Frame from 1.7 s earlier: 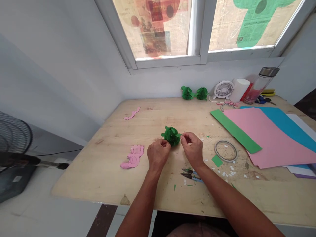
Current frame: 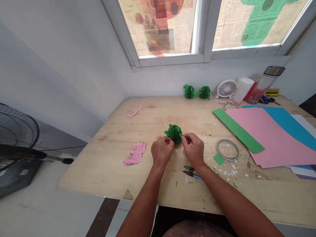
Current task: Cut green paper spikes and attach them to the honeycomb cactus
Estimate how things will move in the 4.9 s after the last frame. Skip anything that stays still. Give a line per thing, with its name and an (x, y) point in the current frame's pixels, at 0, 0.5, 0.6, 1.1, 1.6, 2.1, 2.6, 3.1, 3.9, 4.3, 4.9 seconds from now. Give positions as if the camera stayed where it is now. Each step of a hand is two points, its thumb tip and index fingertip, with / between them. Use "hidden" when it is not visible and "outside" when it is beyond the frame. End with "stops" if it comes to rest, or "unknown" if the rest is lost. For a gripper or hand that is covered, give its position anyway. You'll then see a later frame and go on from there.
left hand: (170, 141)/(172, 143) (170, 142)/(172, 143) (170, 142)/(171, 143) (172, 142)/(172, 143) (172, 142)/(172, 143) (171, 143)/(172, 144) (169, 144)/(170, 145) (169, 146)/(170, 147) (170, 147)/(171, 146) (168, 148)/(170, 147) (174, 162)/(177, 163)
right hand: (183, 137)/(182, 140) (182, 138)/(181, 141) (182, 138)/(181, 141) (183, 138)/(182, 141) (183, 140)/(183, 143) (183, 141)/(183, 141) (185, 142)/(184, 142) (185, 142)/(184, 143) (186, 143)/(185, 145) (191, 146)/(190, 145) (204, 181)/(201, 173)

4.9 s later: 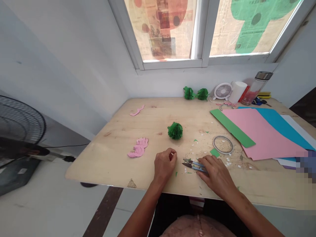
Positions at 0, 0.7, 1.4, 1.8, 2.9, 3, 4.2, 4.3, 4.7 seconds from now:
blue-handled thread snips: (196, 167) (196, 165) (206, 170) (220, 179) (236, 172) (241, 168) (229, 161) (225, 159) (215, 151)
small green paper square: (215, 153) (215, 153) (215, 153) (215, 153) (217, 153) (217, 154) (210, 156) (208, 156) (205, 159)
left hand: (174, 154)/(176, 155) (171, 161)/(173, 162) (182, 155)/(183, 158) (209, 153)/(212, 151) (213, 154)/(215, 152) (212, 154)/(216, 152) (210, 159)/(209, 149) (209, 160)/(207, 149) (205, 162)/(203, 147)
right hand: (200, 171)/(198, 164) (202, 168)/(200, 166) (210, 175)/(209, 173) (226, 185)/(221, 179) (241, 179)/(235, 169) (247, 175)/(240, 167) (232, 162)/(226, 157) (228, 160)/(222, 156) (208, 157)/(211, 160)

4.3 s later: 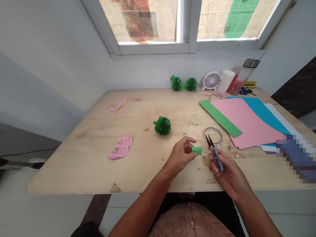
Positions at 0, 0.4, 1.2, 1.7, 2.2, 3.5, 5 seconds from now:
blue-handled thread snips: (214, 153) (205, 146) (197, 154) (193, 161) (192, 159) (191, 155) (190, 156)
small green paper square: (197, 151) (194, 154) (183, 145) (183, 144) (183, 144) (182, 145) (182, 148)
left hand: (198, 155)/(196, 144) (194, 158)/(192, 142) (185, 146)/(183, 148) (185, 145)/(182, 146) (186, 146)/(184, 146) (185, 146)/(182, 148) (186, 147)/(183, 151)
right hand: (218, 154)/(211, 150) (197, 152)/(200, 155) (202, 150)/(189, 155) (194, 156)/(185, 158) (193, 156)/(187, 159) stops

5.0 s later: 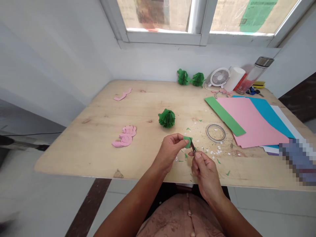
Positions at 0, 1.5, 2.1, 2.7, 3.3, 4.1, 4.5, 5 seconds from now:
blue-handled thread snips: (194, 150) (194, 150) (193, 151) (198, 142) (197, 144) (195, 152) (195, 152) (194, 149)
left hand: (191, 140)/(188, 144) (192, 142)/(187, 145) (190, 143)/(186, 145) (191, 150)/(188, 150) (190, 146)/(187, 148) (191, 142)/(190, 144) stops
right hand: (196, 152)/(191, 155) (197, 152)/(190, 155) (196, 154)/(190, 157) (192, 147)/(193, 147) (190, 148)/(192, 151) (197, 150)/(192, 160) (197, 149)/(191, 158) (196, 150)/(190, 157)

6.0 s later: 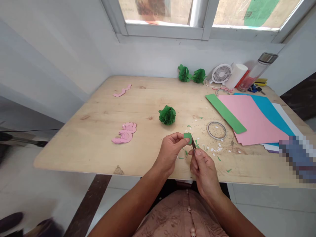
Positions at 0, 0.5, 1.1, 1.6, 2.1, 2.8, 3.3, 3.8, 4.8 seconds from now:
blue-handled thread snips: (194, 147) (196, 149) (196, 148) (195, 148) (194, 148) (200, 146) (199, 143) (199, 150) (193, 150)
small green paper square: (188, 138) (190, 140) (190, 139) (189, 139) (189, 140) (188, 143) (189, 147) (185, 140) (187, 140)
left hand: (191, 139)/(188, 142) (194, 141)/(190, 144) (194, 140)/(190, 144) (193, 141)/(189, 144) (191, 141)/(187, 144) (192, 147)/(187, 147) (192, 147)/(187, 149) (189, 141)/(187, 143) (191, 141)/(189, 143)
right hand: (197, 150)/(191, 156) (199, 149)/(192, 154) (198, 148)/(192, 154) (198, 148)/(191, 154) (198, 149)/(191, 156) (203, 145)/(196, 151) (192, 149)/(195, 151) (202, 146)/(191, 151) (196, 150)/(190, 156)

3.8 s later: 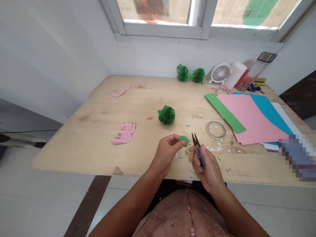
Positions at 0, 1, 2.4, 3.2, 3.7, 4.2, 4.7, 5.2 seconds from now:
small green paper square: (184, 140) (186, 140) (187, 143) (186, 142) (188, 142) (186, 142) (190, 151) (189, 146)
left hand: (188, 141)/(186, 143) (190, 141)/(189, 143) (191, 146)/(187, 146) (190, 145)/(185, 146) (191, 145)/(187, 146) (191, 145)/(186, 146) (195, 156)/(191, 155) (192, 146)/(189, 148)
right hand: (201, 145)/(191, 151) (196, 150)/(189, 155) (196, 150)/(189, 156) (197, 150)/(189, 156) (197, 150)/(190, 155) (196, 150)/(189, 157) (192, 148)/(192, 150) (190, 149)/(192, 151)

